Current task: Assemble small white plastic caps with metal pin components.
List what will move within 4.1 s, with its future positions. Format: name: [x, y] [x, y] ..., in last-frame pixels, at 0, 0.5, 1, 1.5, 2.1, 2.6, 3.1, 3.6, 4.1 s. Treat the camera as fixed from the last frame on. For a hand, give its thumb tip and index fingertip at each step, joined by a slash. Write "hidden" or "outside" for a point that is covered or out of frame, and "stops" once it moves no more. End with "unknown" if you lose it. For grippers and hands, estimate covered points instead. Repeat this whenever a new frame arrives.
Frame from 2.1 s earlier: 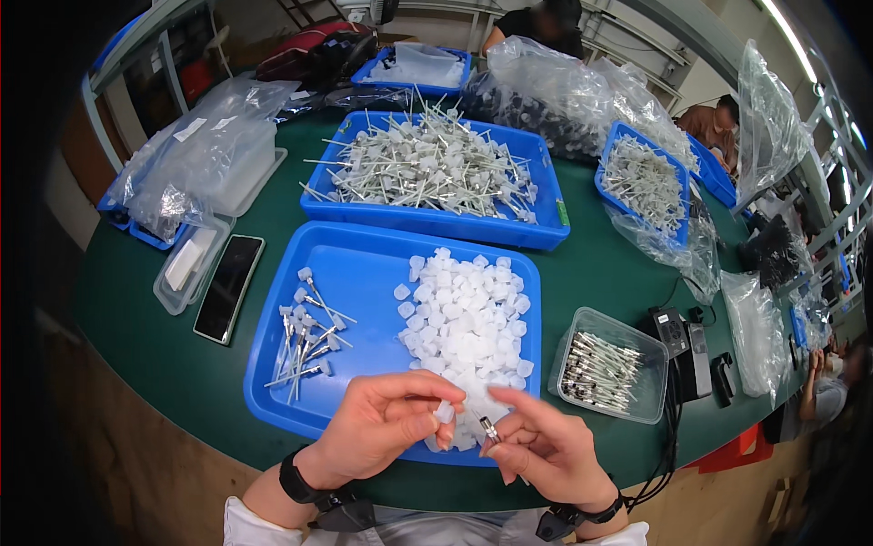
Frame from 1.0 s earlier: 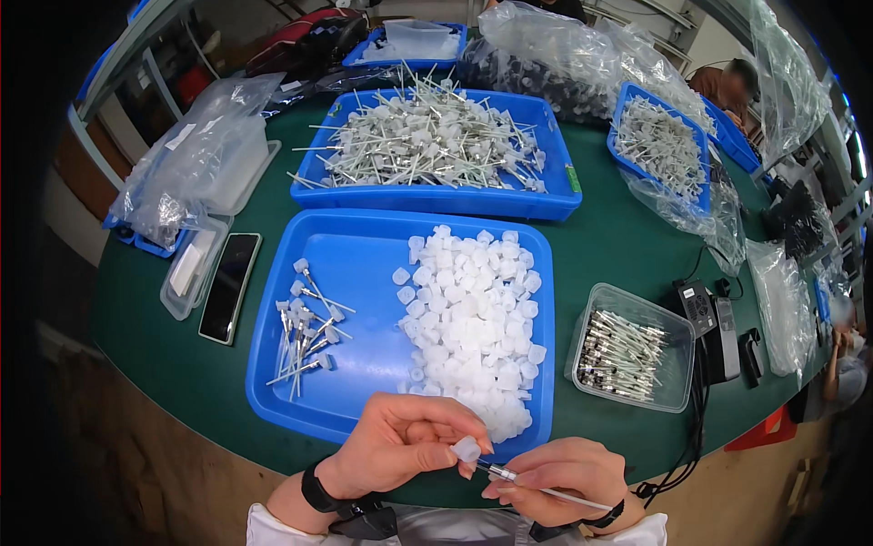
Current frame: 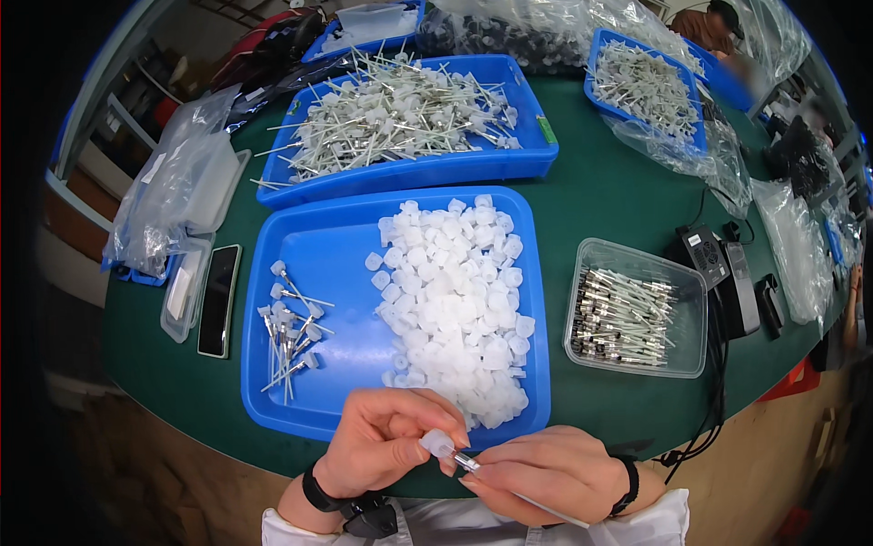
small white plastic cap: [436, 442] [436, 436] [437, 435] [438, 430] [437, 431] [444, 441] [439, 413] [457, 428] [460, 455]
metal pin with white stem: [513, 493] [509, 485] [506, 489] [505, 488] [499, 486] [504, 486] [501, 426] [492, 441] [489, 459]
left hand: [431, 448]/[443, 417] [426, 448]/[437, 410] [423, 449]/[441, 411] [424, 445]/[441, 408] [426, 443]/[442, 407] [433, 450]/[444, 420] [436, 426]/[438, 391] [449, 442]/[458, 410] [454, 466]/[467, 429]
right hand: [470, 479]/[483, 463] [473, 466]/[485, 453] [470, 469]/[480, 457] [472, 462]/[481, 454] [468, 465]/[474, 454] [466, 468]/[473, 456] [496, 454]/[510, 392] [482, 445]/[493, 435] [479, 461]/[489, 448]

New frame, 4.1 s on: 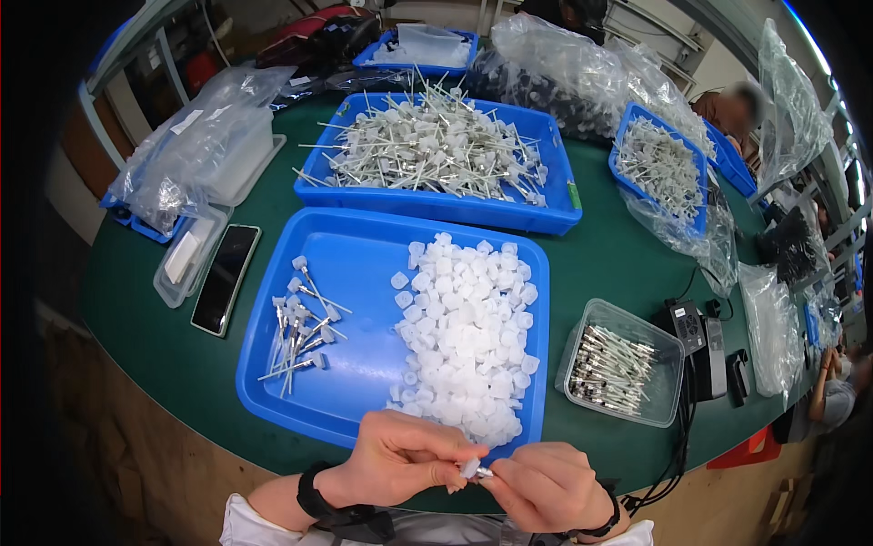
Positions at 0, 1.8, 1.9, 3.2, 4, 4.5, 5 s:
small white plastic cap: [469, 468] [318, 340] [307, 330] hidden hidden hidden hidden
metal pin with white stem: [492, 475] [330, 395] [320, 386] hidden hidden hidden hidden
left hand: [464, 477]/[477, 446] [337, 382]/[331, 359] [328, 367]/[322, 347] [583, 543]/[561, 526] [564, 501]/[540, 516] [537, 513]/[512, 524] outside
right hand: [482, 477]/[495, 464] [525, 448]/[508, 460] [524, 449]/[507, 460] outside outside outside outside

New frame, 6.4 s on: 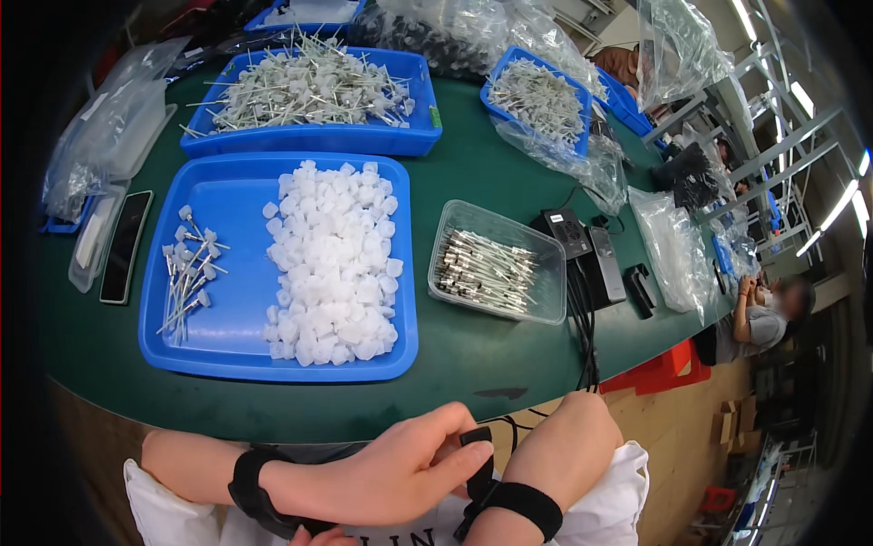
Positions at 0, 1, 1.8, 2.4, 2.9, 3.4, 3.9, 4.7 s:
left hand: [483, 468]/[479, 451] [486, 514]/[502, 479] [481, 482]/[480, 467] [491, 481]/[512, 446] [471, 446]/[469, 449] [478, 478]/[483, 468] [502, 494]/[512, 480] [445, 407]/[458, 366]
right hand: outside outside [334, 545]/[345, 543] [326, 531]/[336, 533] [331, 540]/[341, 545] [321, 533]/[341, 531] [325, 508]/[347, 496] [435, 121]/[413, 133]

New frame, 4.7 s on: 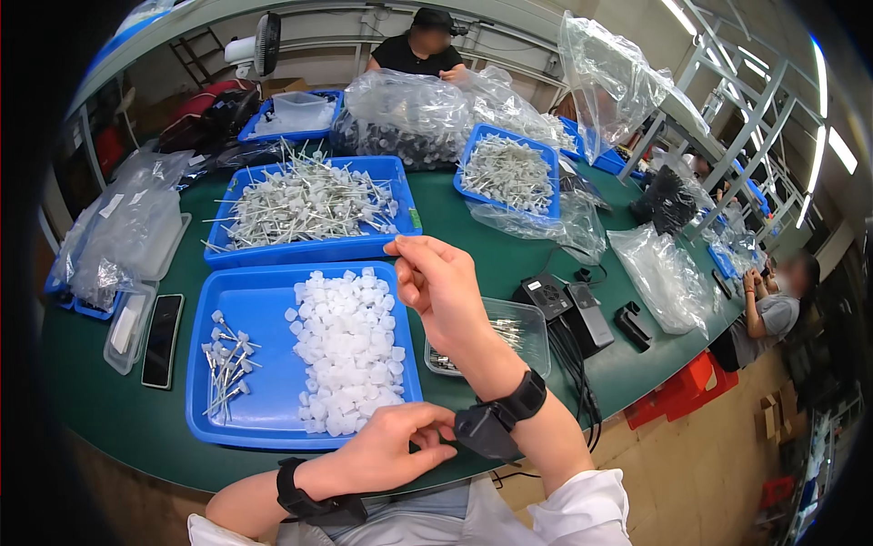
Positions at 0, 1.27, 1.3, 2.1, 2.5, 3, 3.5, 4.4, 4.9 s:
small white plastic cap: hidden hidden hidden hidden [286, 380] [283, 374] [314, 395] [331, 407] [335, 391]
left hand: [450, 457]/[456, 424] [289, 353]/[292, 346] [294, 362]/[296, 353] [316, 416]/[314, 400] [298, 387]/[288, 367] [270, 375]/[285, 361] [310, 402]/[318, 376] [324, 415]/[337, 392] [335, 403]/[346, 378]
right hand: [403, 241]/[390, 252] outside outside [463, 353]/[469, 339] [474, 357]/[477, 347] [476, 357]/[477, 349] [446, 359]/[445, 342] [400, 396]/[378, 382] [396, 399]/[375, 360]

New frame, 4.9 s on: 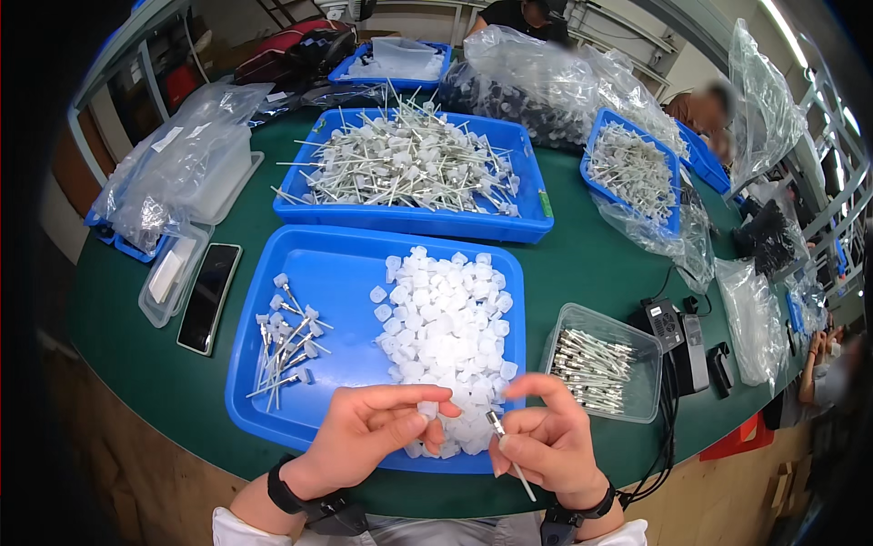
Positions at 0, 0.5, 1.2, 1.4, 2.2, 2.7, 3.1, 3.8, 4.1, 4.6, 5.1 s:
small white plastic cap: [428, 409] [441, 432] [445, 460] [447, 459] [436, 451] [436, 452] [444, 447] [448, 435] [450, 448] [453, 471] [444, 461]
metal pin with white stem: [510, 455] [551, 478] [519, 500] [507, 502] [492, 499] [495, 498] [497, 486] [480, 447] [480, 461] [477, 480] hidden
left hand: [426, 425]/[444, 394] [428, 434]/[449, 410] [433, 471]/[455, 440] [433, 473]/[454, 441] [428, 464]/[437, 429] [427, 463]/[436, 434] [435, 461]/[448, 434] [445, 451]/[454, 417] [444, 461]/[455, 433] [448, 480]/[460, 453] [454, 483]/[463, 453]
right hand: [508, 439]/[491, 385] [508, 481]/[490, 464] [474, 495]/[479, 480] [479, 486]/[485, 475] [466, 474]/[478, 468] [467, 477]/[479, 467] [460, 468]/[462, 452] [474, 456]/[485, 443] [473, 466]/[485, 459] [468, 485]/[480, 474] [480, 466]/[498, 435]

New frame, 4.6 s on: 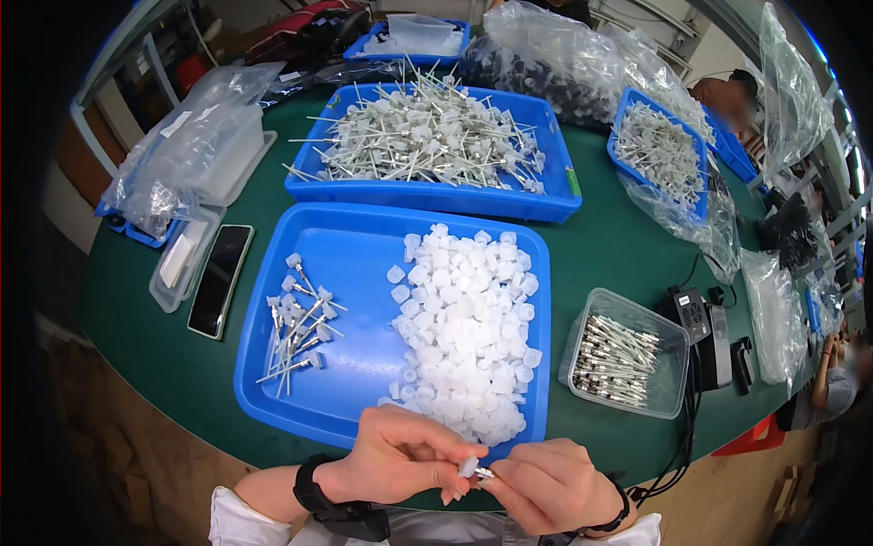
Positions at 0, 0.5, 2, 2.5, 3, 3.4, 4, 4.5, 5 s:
small white plastic cap: hidden hidden hidden [394, 363] [430, 427] [441, 441] [451, 437] [447, 427] [450, 444]
metal pin with white stem: hidden hidden hidden hidden [610, 428] [555, 535] [540, 482] [533, 486] [526, 490]
left hand: [463, 476]/[477, 448] [469, 480]/[480, 450] [386, 339]/[400, 328] [388, 375]/[396, 352] [417, 437]/[436, 409] [418, 444]/[449, 420] [434, 439]/[462, 414] [444, 438]/[463, 409] [439, 455]/[456, 428]
right hand: [483, 481]/[497, 471] [497, 462]/[518, 431] [629, 359]/[633, 354] [603, 357]/[602, 342] [591, 418]/[594, 373] [547, 536]/[524, 521] [494, 479]/[501, 463] [491, 480]/[498, 466] [484, 478]/[491, 463]

